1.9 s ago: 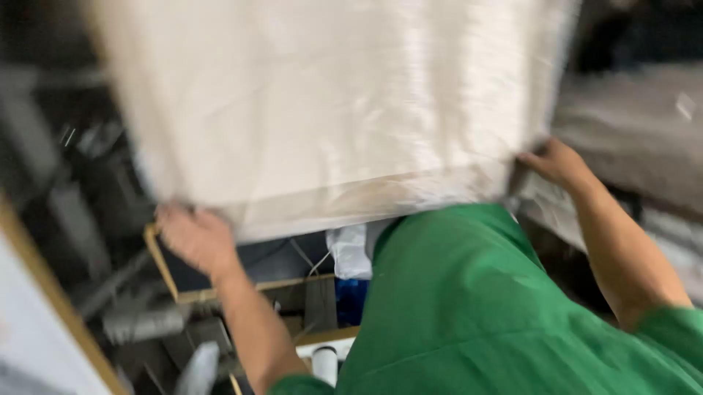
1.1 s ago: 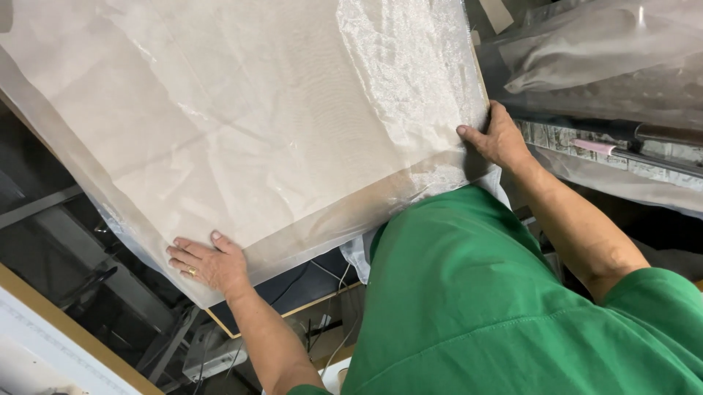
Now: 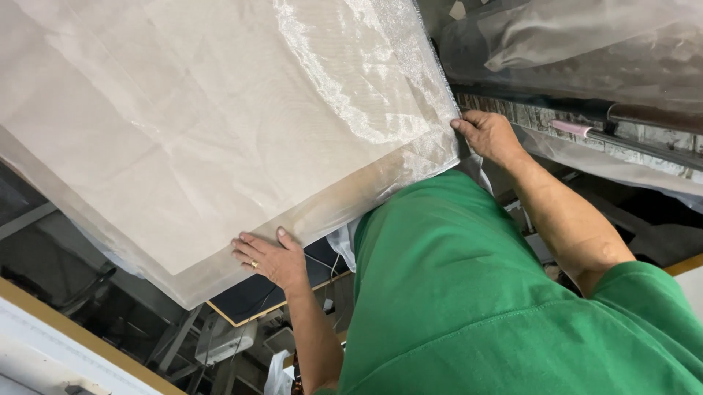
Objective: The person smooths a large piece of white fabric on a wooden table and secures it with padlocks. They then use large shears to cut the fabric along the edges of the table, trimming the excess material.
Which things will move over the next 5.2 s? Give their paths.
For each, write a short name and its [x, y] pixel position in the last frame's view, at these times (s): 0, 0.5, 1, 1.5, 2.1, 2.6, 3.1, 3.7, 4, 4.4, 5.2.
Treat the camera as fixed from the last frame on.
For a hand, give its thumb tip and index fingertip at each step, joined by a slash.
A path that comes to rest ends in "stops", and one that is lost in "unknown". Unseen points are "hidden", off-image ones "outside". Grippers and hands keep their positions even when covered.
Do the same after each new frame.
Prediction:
sheer white fabric: [231, 121] [217, 121] [239, 208] [221, 230] [210, 215] [92, 121] [92, 121] [92, 121] [293, 185] [321, 187] [297, 158]
left hand: [280, 230]/[241, 235] [280, 231]/[240, 237] [276, 243]/[245, 253] [296, 226]/[263, 223] [331, 207]/[301, 192] [331, 214]/[301, 192] [325, 212]/[293, 195] [325, 228]/[292, 217] [348, 231]/[318, 219] [348, 226]/[320, 220] [362, 218]/[340, 208]
right hand: [451, 123]/[454, 126] [447, 104]/[449, 96] [412, 123]/[426, 79] [402, 144]/[401, 98] [390, 149]/[382, 107] [381, 146]/[370, 109] [379, 145]/[368, 105] [458, 79]/[466, 46] [455, 97]/[451, 94] [448, 115]/[449, 106] [454, 139]/[458, 121]

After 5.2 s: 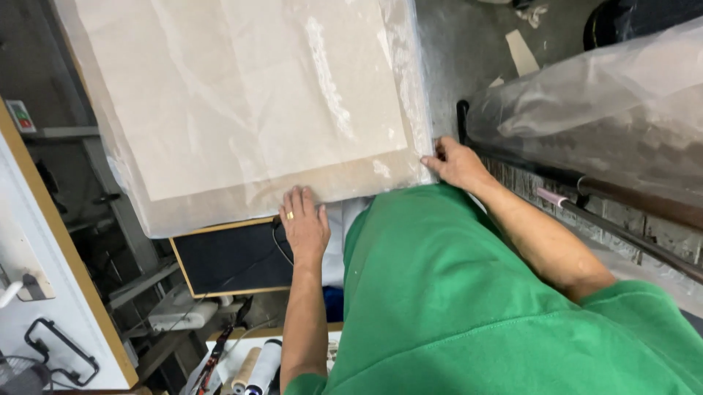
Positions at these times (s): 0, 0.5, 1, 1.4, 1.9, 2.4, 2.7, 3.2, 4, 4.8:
sheer white fabric: [253, 93] [251, 106] [212, 110] [143, 128] [122, 131] [127, 129] [150, 123] [141, 120] [188, 79] [196, 101]
left hand: [324, 207]/[305, 188] [330, 202]/[313, 183] [187, 239]/[176, 238] [124, 221]/[132, 223] [126, 215]/[134, 211] [129, 207]/[135, 205] [143, 200]/[137, 195] [116, 202]/[120, 199] [143, 188]/[144, 190] [115, 187]/[127, 193]
right hand: [425, 162]/[436, 151] [421, 159]/[430, 154] [431, 147]/[447, 149] [460, 169]/[463, 148] [444, 140]/[460, 141] [444, 141]/[459, 142] [442, 142]/[459, 146] [438, 146]/[453, 142] stops

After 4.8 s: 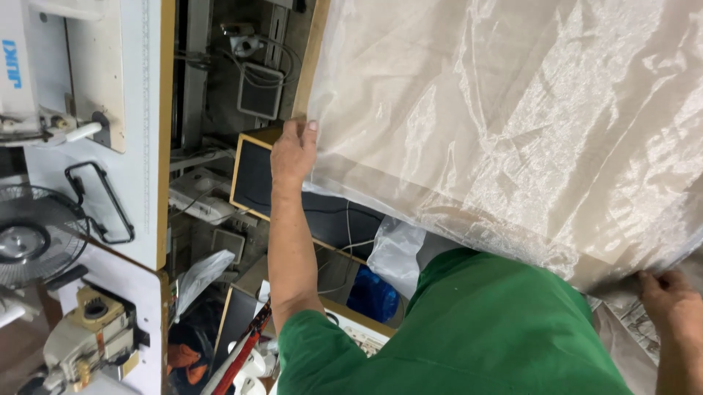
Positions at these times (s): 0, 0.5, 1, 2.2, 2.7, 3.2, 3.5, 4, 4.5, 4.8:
sheer white fabric: [511, 121] [495, 126] [489, 126] [572, 67] stops
left hand: [312, 124]/[303, 126] [275, 137]/[260, 126] [278, 146]/[277, 143] [358, 142]/[328, 117] [357, 143]/[327, 118] [393, 157]/[364, 129] [518, 229]/[511, 197] [582, 263]/[575, 231] [604, 270]/[591, 240] [630, 249]/[607, 222]
right hand: [644, 272]/[649, 276] [644, 269]/[646, 276] [636, 269]/[641, 273] [588, 219]/[637, 199] [590, 218]/[640, 199] [620, 229]/[663, 204] outside outside outside outside

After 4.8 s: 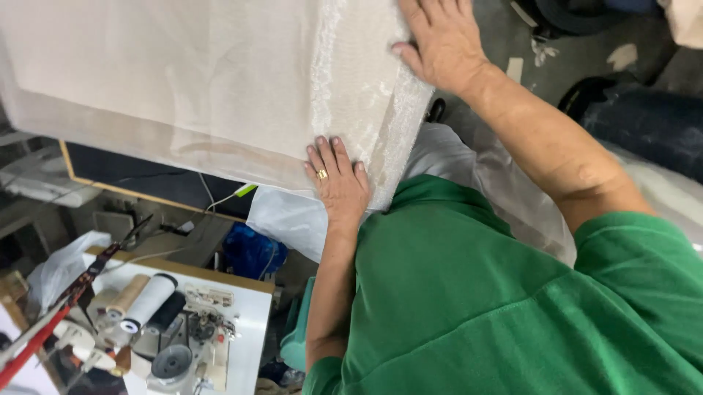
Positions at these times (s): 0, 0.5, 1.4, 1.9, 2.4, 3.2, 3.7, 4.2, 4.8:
left hand: [358, 161]/[334, 138] [361, 144]/[332, 123] [360, 145]/[329, 121] [385, 102]/[344, 90] [412, 60]/[372, 47] outside outside outside outside
right hand: [393, 47]/outside [378, 66]/outside outside outside outside outside outside outside outside

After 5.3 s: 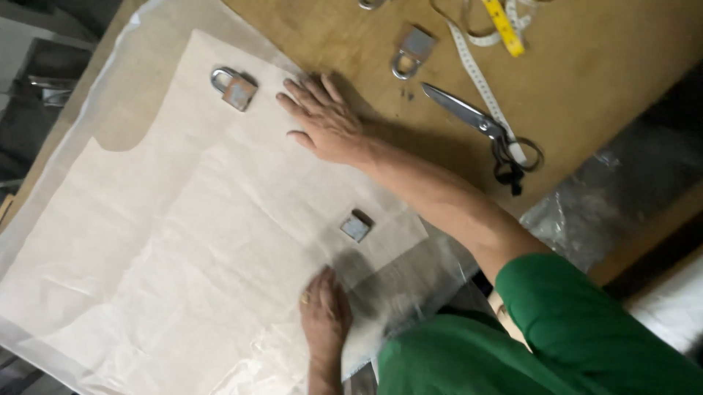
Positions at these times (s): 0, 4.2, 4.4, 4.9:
rusty metal padlock: [371, 3] [246, 269] [213, 380] outside
left hand: [338, 284]/[333, 271] [341, 385]/[346, 384] outside/[337, 394] outside
right hand: [290, 135]/[282, 95] [247, 263]/[229, 254] [216, 375]/[203, 366] outside/[188, 389]

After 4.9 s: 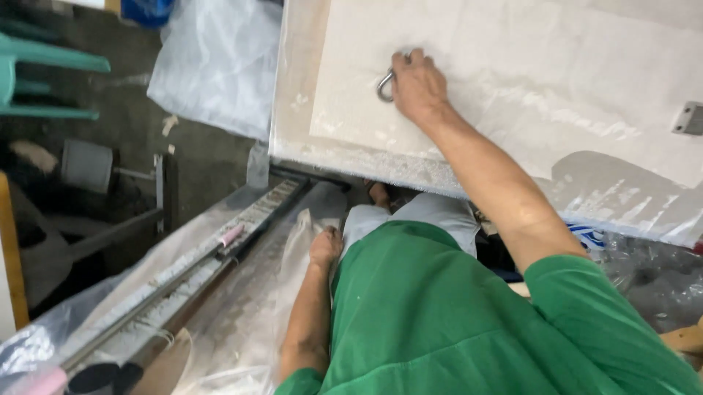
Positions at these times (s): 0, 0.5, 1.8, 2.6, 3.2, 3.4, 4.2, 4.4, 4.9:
large black-handled shears: hidden outside outside [616, 199] [501, 194] [466, 188] [284, 147] [294, 154] [288, 155]
left hand: [338, 231]/[336, 236] [360, 214]/[353, 213] [440, 254]/[433, 246] [459, 206]/[460, 200] [416, 205]/[422, 197] [397, 204]/[397, 198] [276, 196]/[266, 194] [282, 195]/[273, 192] [274, 207]/[262, 206]
right hand: [394, 80]/[398, 61] [552, 170]/[564, 157] outside [522, 181]/[517, 162] [433, 179]/[431, 162] [420, 186]/[417, 167] [370, 169]/[365, 149] [372, 175]/[367, 155] [365, 175]/[362, 160]

